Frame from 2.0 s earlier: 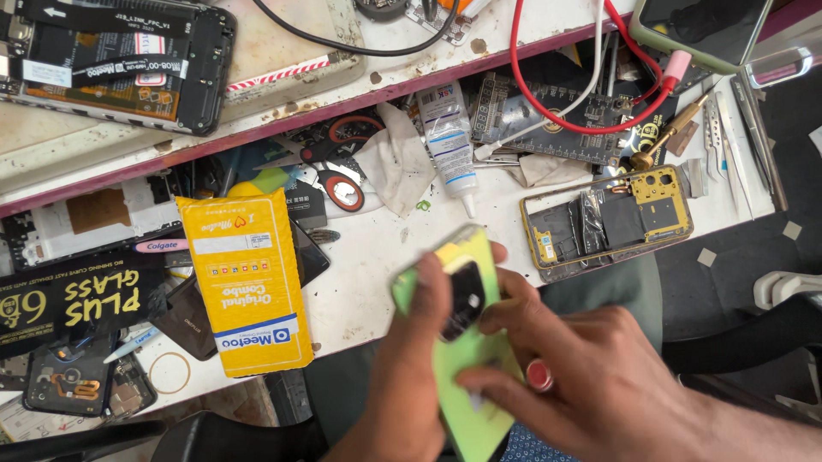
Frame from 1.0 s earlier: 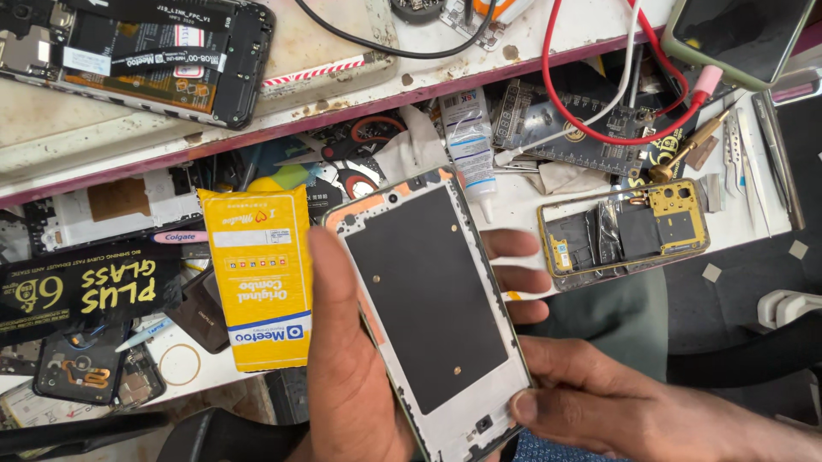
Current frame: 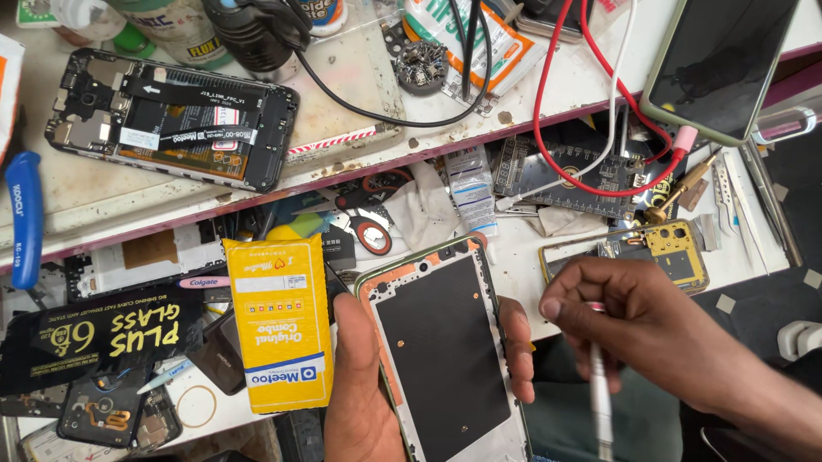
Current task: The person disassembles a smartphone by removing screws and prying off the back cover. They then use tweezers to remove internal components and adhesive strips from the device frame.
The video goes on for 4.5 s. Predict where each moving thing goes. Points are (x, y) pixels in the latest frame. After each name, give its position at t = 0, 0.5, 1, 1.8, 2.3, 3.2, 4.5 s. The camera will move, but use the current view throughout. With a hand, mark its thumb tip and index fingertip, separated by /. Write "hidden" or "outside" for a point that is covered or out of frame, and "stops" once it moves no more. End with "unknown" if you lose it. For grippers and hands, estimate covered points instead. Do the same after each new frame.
green smartphone without screen: (443, 359) (446, 358) (379, 336) (497, 397) (495, 398) (499, 400) (442, 349)
silver precision screwdriver with red cap: (600, 385) (563, 320) (535, 275) (451, 287) (459, 283) stops
left hand: (333, 297)/(473, 254) (335, 299)/(467, 241) (256, 266)/(401, 218) (438, 312)/(547, 339) (460, 324)/(550, 350) (463, 313)/(522, 357) (415, 258)/(468, 286)
right hand: (555, 308)/(557, 320) (583, 305)/(566, 286) (564, 271)/(564, 262) (518, 348)/(498, 299) (548, 351)/(520, 317) (557, 270)/(532, 232) (562, 247)/(555, 234)

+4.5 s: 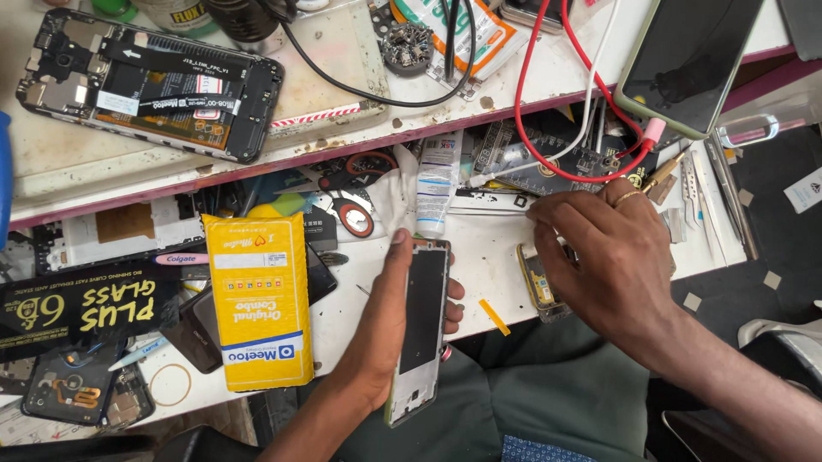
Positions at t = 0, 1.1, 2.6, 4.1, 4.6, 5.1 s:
green smartphone without screen: (421, 327) (393, 327) (543, 416) (514, 416) (510, 411) (484, 395)
long silver tweezers: hidden (579, 253) (594, 378) (546, 434) (535, 414) (454, 457)
left hand: (397, 236)/(450, 267) (334, 224)/(435, 237) (461, 327)/(495, 300) (446, 304)/(493, 291) (439, 287)/(501, 283) (408, 255)/(540, 317)
right hand: (542, 229)/(535, 215) (533, 266)/(531, 249) (689, 385)/(617, 363) (568, 430)/(535, 395) (543, 448)/(532, 400) outside/(503, 438)

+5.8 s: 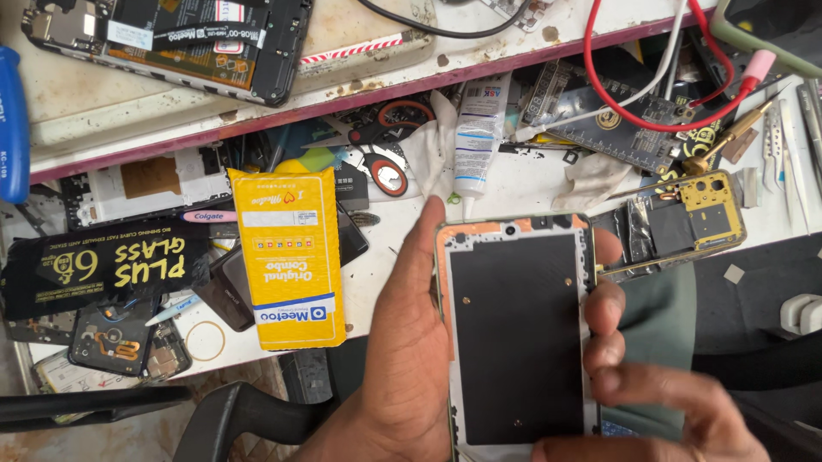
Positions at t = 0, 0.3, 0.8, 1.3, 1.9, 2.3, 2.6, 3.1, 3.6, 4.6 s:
green smartphone without screen: (518, 357) (522, 352) (526, 356) (495, 333) (492, 334) (489, 341) (493, 347) (493, 353) (489, 351) (485, 351)
long silver tweezers: (494, 452) (494, 457) (535, 450) (562, 445) (602, 437) (634, 431) (628, 430) (624, 441) (635, 430) (605, 425)
left hand: (425, 198)/(607, 247) (431, 203)/(587, 256) (437, 221)/(578, 249) (382, 196)/(539, 223) (383, 197)/(531, 218) (394, 203)/(529, 232) (403, 206)/(536, 237) (413, 211)/(536, 251) (407, 204)/(534, 246) (407, 206)/(530, 249)
right hand: (595, 459)/(584, 408) (649, 414)/(613, 406) (573, 445)/(570, 421) outside/(577, 458) outside outside outside outside outside outside

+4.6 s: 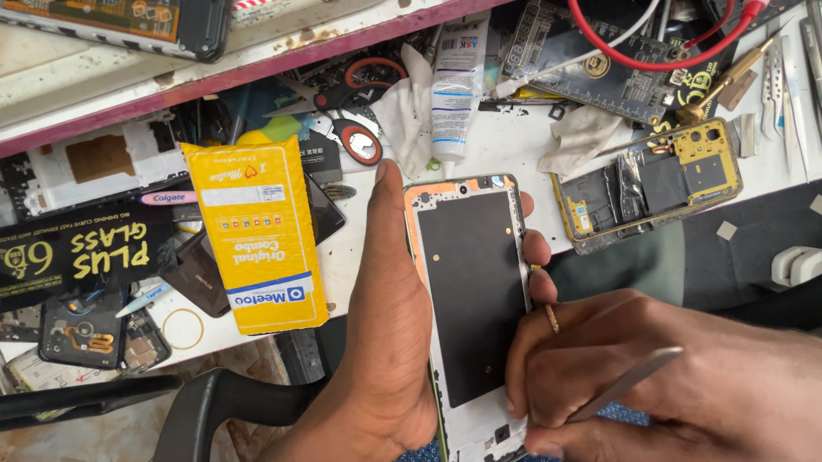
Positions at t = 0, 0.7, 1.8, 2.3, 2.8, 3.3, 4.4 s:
green smartphone without screen: (471, 323) (469, 321) (464, 318) (460, 315) stops
long silver tweezers: (604, 398) (620, 383) (622, 388) (630, 382) (641, 377) (655, 406) (641, 350)
left hand: (377, 168)/(518, 209) (370, 167)/(515, 205) (359, 164)/(506, 199) (351, 167)/(498, 199) (352, 165)/(498, 197) (343, 165)/(492, 196) (341, 161)/(492, 196)
right hand: (535, 453)/(562, 445) (556, 445)/(564, 444) outside/(558, 426) (573, 451)/(563, 426) (578, 454)/(569, 423) outside/(562, 431) (581, 421)/(575, 401)

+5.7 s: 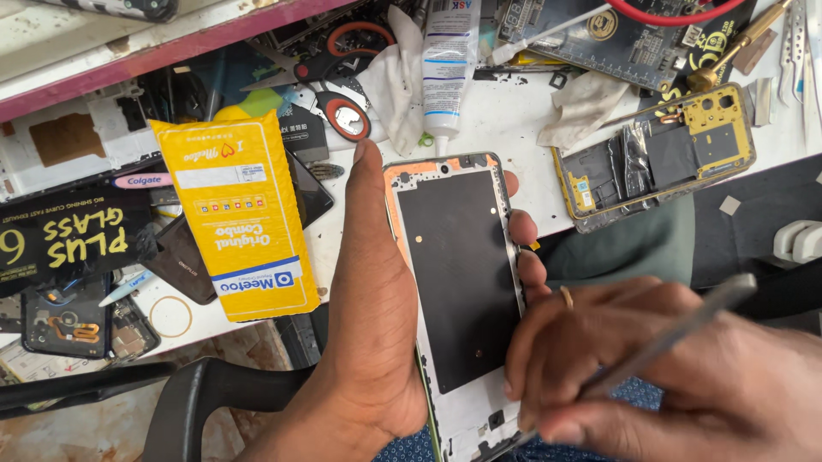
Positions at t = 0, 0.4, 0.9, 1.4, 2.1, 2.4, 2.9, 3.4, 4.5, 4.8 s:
green smartphone without screen: (460, 308) (457, 311) (455, 306) (456, 307) (462, 309) (467, 309) (402, 255) (392, 223) (559, 350) (553, 340)
long silver tweezers: (629, 366) (625, 361) (637, 369) (634, 368) (642, 431) (605, 428) (713, 213) (560, 241) (718, 49) (726, 122)
left hand: (356, 152)/(504, 185) (354, 146)/(509, 189) (351, 145)/(496, 187) (355, 143)/(498, 187) (367, 147)/(514, 188) (379, 152)/(518, 193) (265, 119)/(430, 127) (222, 151)/(354, 78) (490, 208)/(644, 336) (472, 192)/(642, 314)
right hand: (562, 435)/(563, 425) (558, 429)/(565, 418) (554, 455)/(557, 419) (551, 444)/(577, 428) (540, 453)/(575, 432) (549, 441)/(548, 418) (646, 211)/(633, 244) (533, 302)/(523, 310) (742, 100)/(690, 124) (770, 126)/(756, 115)

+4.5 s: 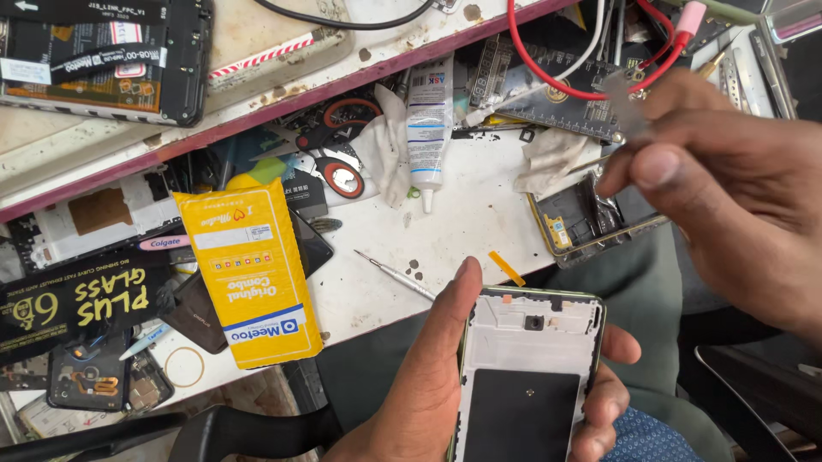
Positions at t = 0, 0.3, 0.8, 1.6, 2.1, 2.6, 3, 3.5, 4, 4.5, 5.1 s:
green smartphone without screen: (524, 391) (515, 384) (481, 376) (478, 365) (478, 369) (479, 376) (480, 373) (484, 373) (488, 382) (482, 381) (490, 368)
long silver tweezers: (629, 118) (644, 179) (600, 281) (582, 277) (516, 287) (524, 300) (524, 302) (522, 298) (584, 311) (585, 314) (523, 325)
left hand: (457, 262)/(597, 375) (438, 249)/(588, 356) (382, 250)/(538, 282) (380, 249)/(538, 284) (378, 265)/(532, 287) (381, 261)/(541, 294) (378, 259)/(541, 292) (383, 256)/(548, 297) (391, 259)/(551, 313) (377, 251)/(546, 303) (391, 265)/(481, 239)
right hand: (653, 161)/(620, 178) (676, 184)/(669, 171) (588, 286)/(570, 257) (580, 285)/(556, 252) (574, 304)/(534, 275) (586, 325)/(546, 299) (566, 346)/(550, 291) (560, 340)/(540, 286) (593, 313)/(567, 295) (611, 318)/(585, 295) (537, 373)/(544, 345)

